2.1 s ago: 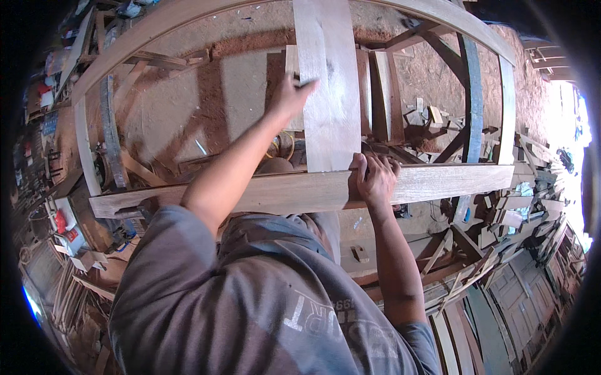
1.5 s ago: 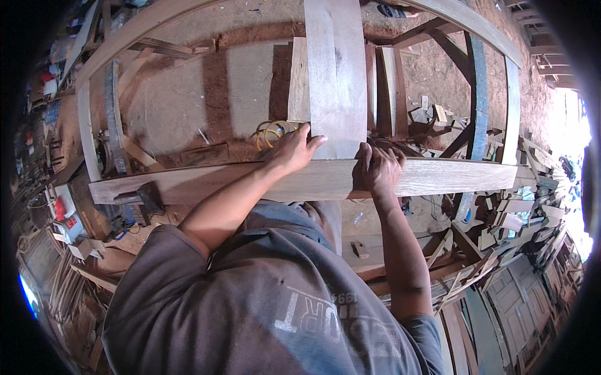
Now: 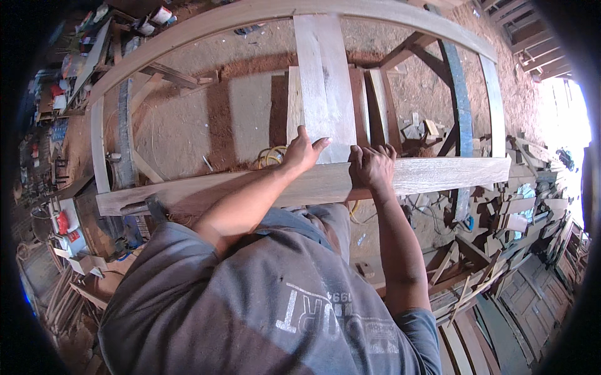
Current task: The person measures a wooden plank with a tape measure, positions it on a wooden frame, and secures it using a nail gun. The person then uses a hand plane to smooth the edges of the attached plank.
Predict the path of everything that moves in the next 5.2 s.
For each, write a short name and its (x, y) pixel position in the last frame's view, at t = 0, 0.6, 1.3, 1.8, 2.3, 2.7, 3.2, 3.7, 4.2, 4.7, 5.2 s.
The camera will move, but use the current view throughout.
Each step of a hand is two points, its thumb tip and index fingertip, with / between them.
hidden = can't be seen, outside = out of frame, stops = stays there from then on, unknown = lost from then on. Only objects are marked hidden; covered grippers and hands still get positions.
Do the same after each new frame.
left hand: (329, 141)/(305, 130) (235, 203)/(231, 201) (218, 225)/(217, 224) (159, 226)/(167, 231) (183, 254)/(189, 250) (147, 255)/(149, 249) (54, 257)/(61, 255) (55, 231)/(54, 225) (100, 181)/(102, 184) (106, 181)/(111, 186) (104, 179)/(113, 183)
right hand: (359, 148)/(360, 153) (361, 139)/(367, 134) (346, 147)/(368, 139) (247, 169)/(277, 157) (244, 170)/(274, 157) (246, 168)/(272, 156) (225, 204)/(245, 201) (161, 196)/(192, 214) (165, 199)/(194, 212) (159, 196)/(190, 215) (165, 195)/(195, 212)

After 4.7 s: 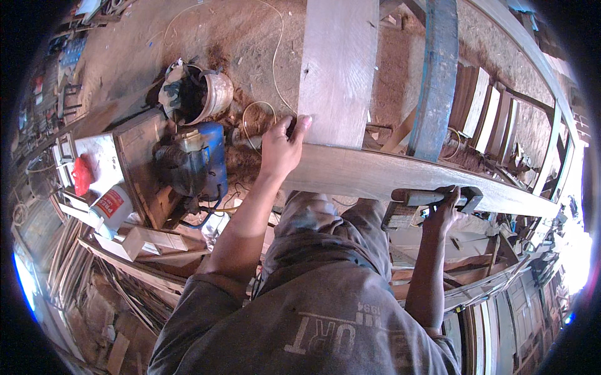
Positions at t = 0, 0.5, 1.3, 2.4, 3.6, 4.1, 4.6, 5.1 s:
left hand: (309, 117)/(297, 127) (290, 111)/(296, 121) (314, 126)/(299, 106) (311, 121)/(294, 92) (433, 182)/(447, 167) (462, 179)/(476, 169) (463, 172)/(479, 164) (460, 181)/(473, 169)
right hand: (457, 186)/(464, 208) (459, 186)/(462, 204) (453, 188)/(458, 195) (452, 184)/(447, 178) (394, 239)/(395, 231) (388, 236)/(384, 228) (402, 246)/(398, 244) (452, 270)/(448, 259)

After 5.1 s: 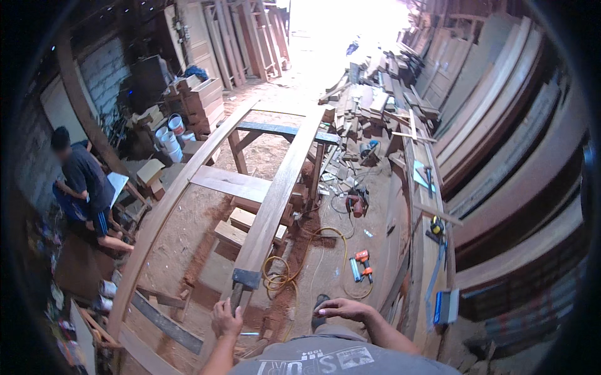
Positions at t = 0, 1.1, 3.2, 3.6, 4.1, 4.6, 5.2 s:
long wooden T-square: (413, 128) (413, 128) (276, 148) (259, 175) (249, 176) (245, 177) (244, 174)
left hand: (239, 310)/(228, 300) (278, 205)/(273, 213) (286, 174)/(281, 173) (280, 191)/(267, 187) (297, 199)/(279, 184) (296, 197)/(279, 184) (291, 193)/(278, 184)
right hand: (321, 313)/(317, 314) (373, 192)/(366, 195) (345, 166)/(341, 169) (324, 187)/(318, 190) (308, 193)/(303, 196) stops

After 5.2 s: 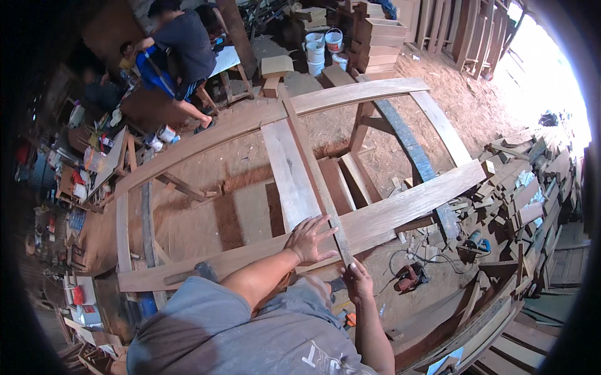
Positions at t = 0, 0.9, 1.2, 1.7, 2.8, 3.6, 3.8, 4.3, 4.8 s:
long wooden T-square: (316, 178) (320, 183) (352, 192) (523, 275) (505, 312) (501, 325) (501, 325) (501, 325) hidden
left hand: (335, 253)/(336, 228) (326, 244)/(323, 221) (323, 238)/(316, 219) (318, 239)/(310, 219) (321, 240)/(316, 219) (321, 274)/(320, 252) (301, 271)/(303, 248) (278, 263)/(290, 243) (262, 263)/(264, 233)
right hand: (352, 264)/(350, 258) (344, 264)/(338, 263) (370, 266)/(362, 263) (479, 314)/(476, 308) (473, 355)/(471, 351) (414, 318)/(411, 312) (364, 316)/(360, 314) (315, 328)/(313, 330) (342, 326)/(347, 328)

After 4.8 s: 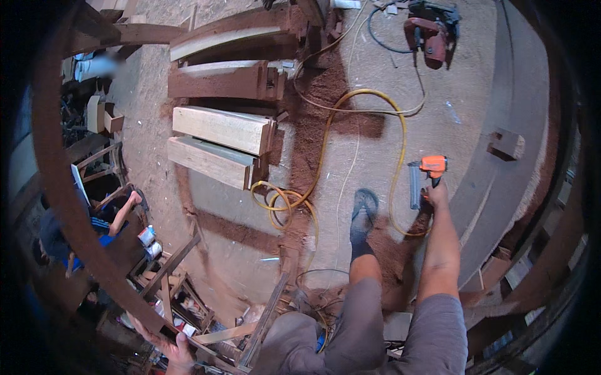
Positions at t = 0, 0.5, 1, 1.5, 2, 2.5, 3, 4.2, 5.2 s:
orange pneumatic nail gun: (428, 176) (409, 197) (346, 321) (305, 359) outside outside outside outside outside
left hand: (180, 335)/(134, 318) (194, 326)/(145, 310) outside (229, 358)/(220, 358) (229, 355)/(219, 349) (231, 356)/(222, 347) (239, 361)/(233, 345) (234, 363)/(234, 352) (231, 359)/(235, 352)
right hand: (430, 186)/(437, 180) (409, 208)/(417, 198) (340, 325)/(354, 317) (310, 366)/(312, 358) outside outside outside outside outside

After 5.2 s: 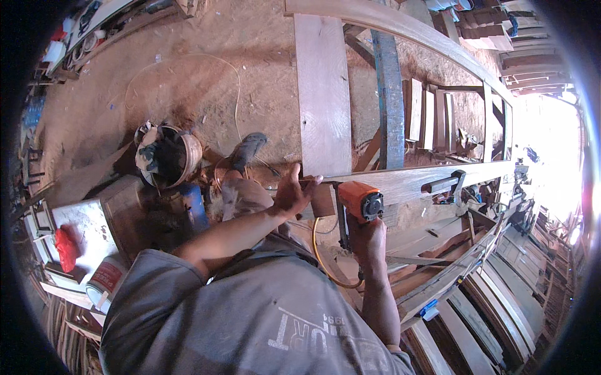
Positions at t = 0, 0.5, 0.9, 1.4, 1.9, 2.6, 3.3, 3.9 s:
orange pneumatic nail gun: (358, 204) (356, 208) (360, 209) (355, 212) (353, 209) (351, 210) (353, 216) (344, 207)
left hand: (319, 179)/(304, 173) (320, 177)/(304, 171) (319, 178)/(303, 171) (318, 176)/(304, 169) (316, 176)/(301, 169) (316, 175)/(302, 173) (313, 174)/(298, 172) (308, 174)/(298, 174)
right hand: (351, 211)/(353, 214) (351, 217)/(353, 214) (352, 217)/(353, 215) (350, 219)/(353, 217) (346, 217)/(349, 218) (343, 217)/(349, 214) (346, 222)/(350, 222) (335, 216)/(340, 217)

